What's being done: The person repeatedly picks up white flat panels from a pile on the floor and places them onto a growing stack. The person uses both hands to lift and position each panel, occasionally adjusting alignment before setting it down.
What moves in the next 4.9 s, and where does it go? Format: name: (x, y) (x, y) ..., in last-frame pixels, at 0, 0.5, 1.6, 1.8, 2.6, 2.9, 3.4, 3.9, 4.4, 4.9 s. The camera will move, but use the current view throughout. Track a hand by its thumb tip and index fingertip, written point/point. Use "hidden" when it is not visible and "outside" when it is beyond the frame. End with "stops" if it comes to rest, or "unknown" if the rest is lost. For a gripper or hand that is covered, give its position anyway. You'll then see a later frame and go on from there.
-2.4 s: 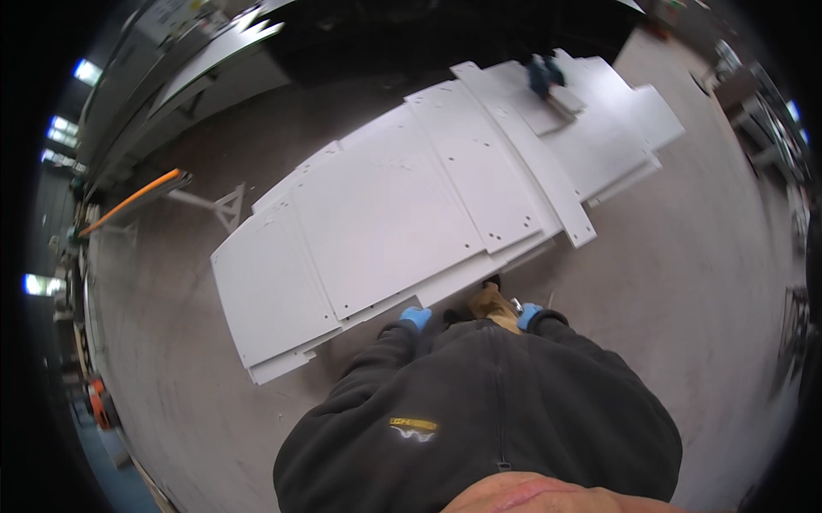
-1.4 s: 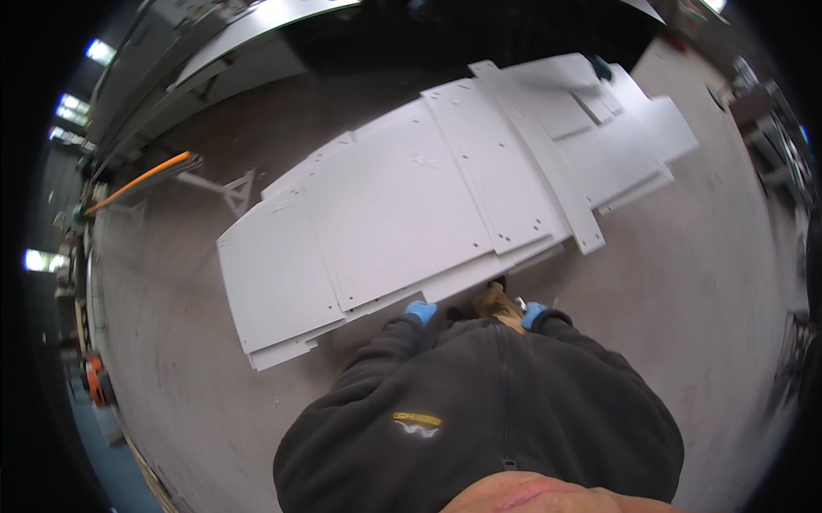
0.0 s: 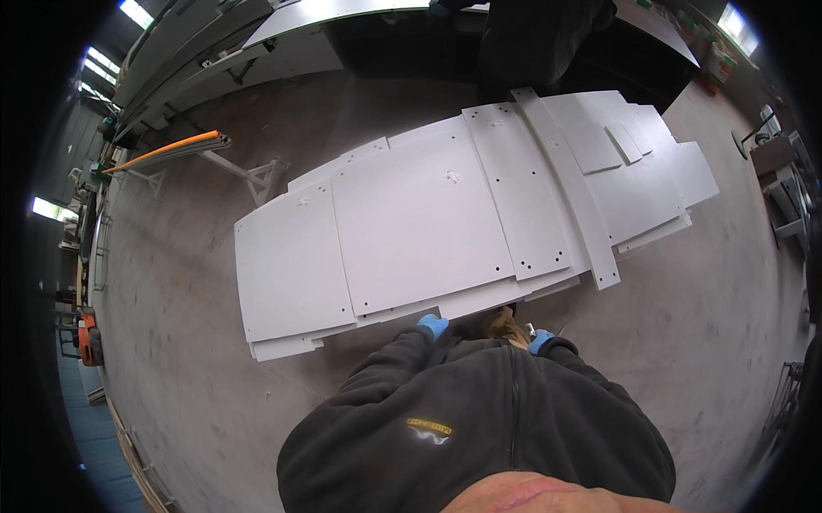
small metal hand tool: (530, 330) (529, 328) (581, 275) (591, 256) (595, 232) (583, 241) (581, 287) (543, 349) (568, 357) (572, 348)
long narrow white panel: (570, 183) (570, 183) (570, 183) (574, 180) (561, 165) (561, 169) (571, 191) (592, 262) stops
left hand: (447, 322)/(441, 325) (445, 318)/(439, 322) (429, 331)/(423, 329) (432, 330)/(424, 334) (471, 325)/(468, 331) (462, 334)/(456, 338) (457, 326)/(455, 329) (438, 343)/(430, 346) (474, 355)/(467, 358) (473, 376)/(466, 378)
right hand: (529, 345)/(535, 338) (528, 344)/(534, 337) (578, 287)/(581, 282) (588, 268)/(597, 253) (592, 246)/(600, 230) (586, 256)/(589, 234) (577, 297)/(588, 282) (541, 363)/(547, 351) (562, 370)/(566, 359) (568, 364)/(570, 353)

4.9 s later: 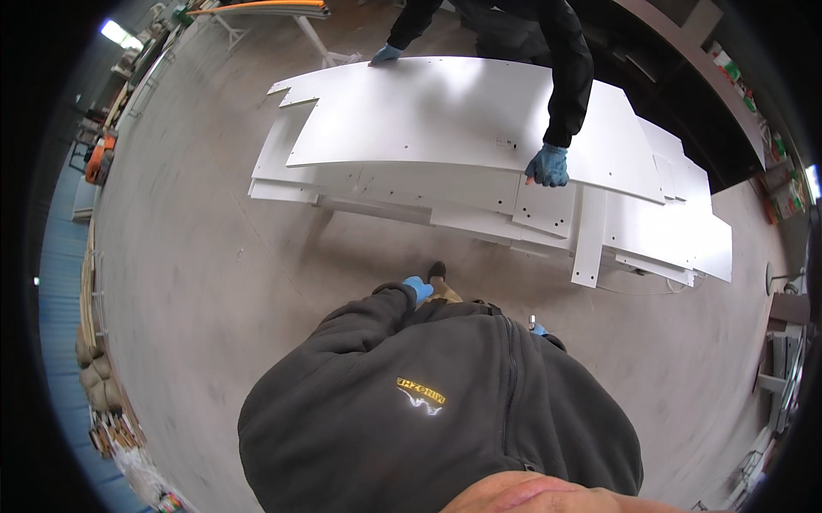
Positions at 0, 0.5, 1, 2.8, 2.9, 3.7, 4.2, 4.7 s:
small metal hand tool: (533, 322) (532, 319) (534, 329) hidden (772, 428) (786, 366) (807, 279) (789, 236)
left hand: (431, 289)/(424, 291) (436, 283)/(428, 285) (440, 279)/(433, 284) (625, 359)/(616, 354) (633, 345)/(623, 339) (694, 316)/(685, 317) (710, 289)/(702, 293) (713, 293)/(707, 296)

